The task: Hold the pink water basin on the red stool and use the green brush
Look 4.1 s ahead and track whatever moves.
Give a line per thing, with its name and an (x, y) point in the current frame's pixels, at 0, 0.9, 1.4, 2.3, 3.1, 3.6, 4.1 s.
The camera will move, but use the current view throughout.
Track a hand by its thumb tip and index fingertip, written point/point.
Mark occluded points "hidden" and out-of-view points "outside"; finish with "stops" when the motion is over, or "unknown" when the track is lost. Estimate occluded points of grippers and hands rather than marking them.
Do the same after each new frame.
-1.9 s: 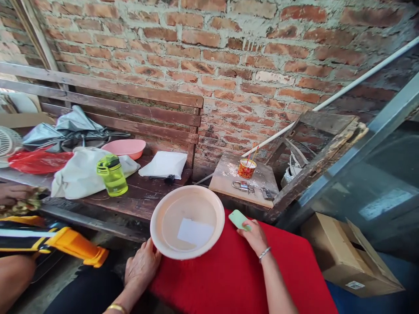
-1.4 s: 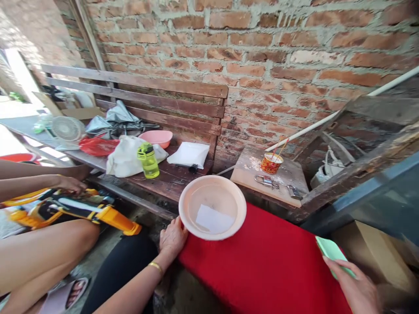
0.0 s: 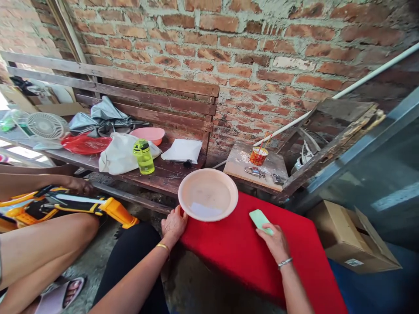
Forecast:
green scrub brush: (261, 222) (266, 236) (290, 250) (346, 284) (280, 257) (244, 242) (249, 257)
right hand: (260, 229)/(263, 229) (266, 245)/(268, 245) unknown

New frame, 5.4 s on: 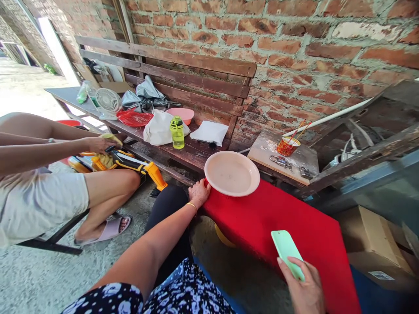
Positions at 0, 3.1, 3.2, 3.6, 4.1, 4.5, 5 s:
green scrub brush: (288, 253) (228, 217) (240, 224) (264, 239) (336, 297) (316, 277) (347, 298)
left hand: (209, 183)/(206, 183) (210, 189)/(209, 186) (211, 188)/(209, 186) (225, 217)/(230, 206) (226, 233)/(241, 216) (225, 230)/(239, 214) (228, 233)/(241, 216)
right hand: (282, 258)/(286, 259) (226, 224)/(228, 219) (237, 232)/(240, 227) (259, 245)/(264, 238) (329, 295)/(333, 296) (309, 279)/(312, 274) (338, 294)/(342, 294)

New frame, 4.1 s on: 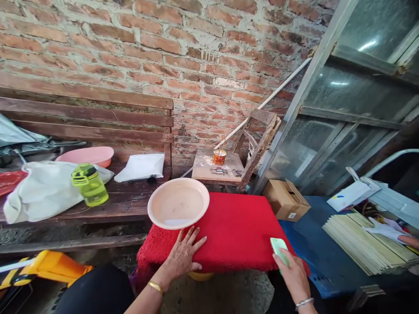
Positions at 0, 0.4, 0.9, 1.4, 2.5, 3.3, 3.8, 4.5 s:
green scrub brush: (280, 250) (268, 246) (284, 246) (250, 234) (223, 219) (217, 203) (244, 202) (259, 198)
right hand: (277, 253)/(279, 251) (265, 252)/(266, 246) (279, 248)/(282, 245) (248, 241)/(250, 236) (219, 222)/(223, 219) (216, 207)/(218, 204) (237, 204)/(241, 203) (256, 200)/(260, 201)

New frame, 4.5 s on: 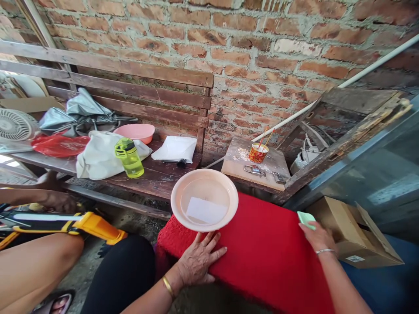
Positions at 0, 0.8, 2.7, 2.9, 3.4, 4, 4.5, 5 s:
green scrub brush: (306, 220) (292, 237) (241, 313) (219, 255) (216, 241) (219, 241) (225, 232) (232, 226)
left hand: (211, 280)/(225, 248) (215, 278)/(226, 246) outside/(242, 293) (216, 282)/(217, 245) (216, 257)/(213, 235) (222, 256)/(217, 236) (227, 244)/(221, 226) (235, 238)/(227, 222)
right hand: (301, 222)/(306, 223) (287, 242)/(290, 241) (256, 293)/(254, 283) (280, 258)/(286, 257) (296, 267)/(301, 259) (296, 270)/(298, 262) (309, 280)/(306, 268) (319, 284)/(324, 274)

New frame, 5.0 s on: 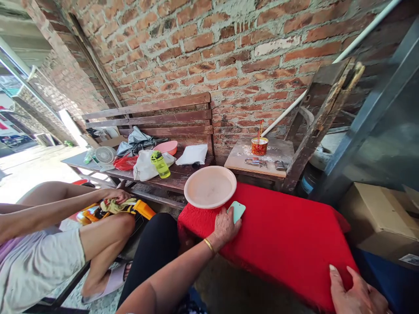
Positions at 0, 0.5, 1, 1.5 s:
green scrub brush: (236, 211) (242, 208) (274, 232) (248, 246)
left hand: (238, 220)/(232, 208) (244, 215)/(239, 203) (280, 250)/(271, 227) (247, 263)/(244, 239)

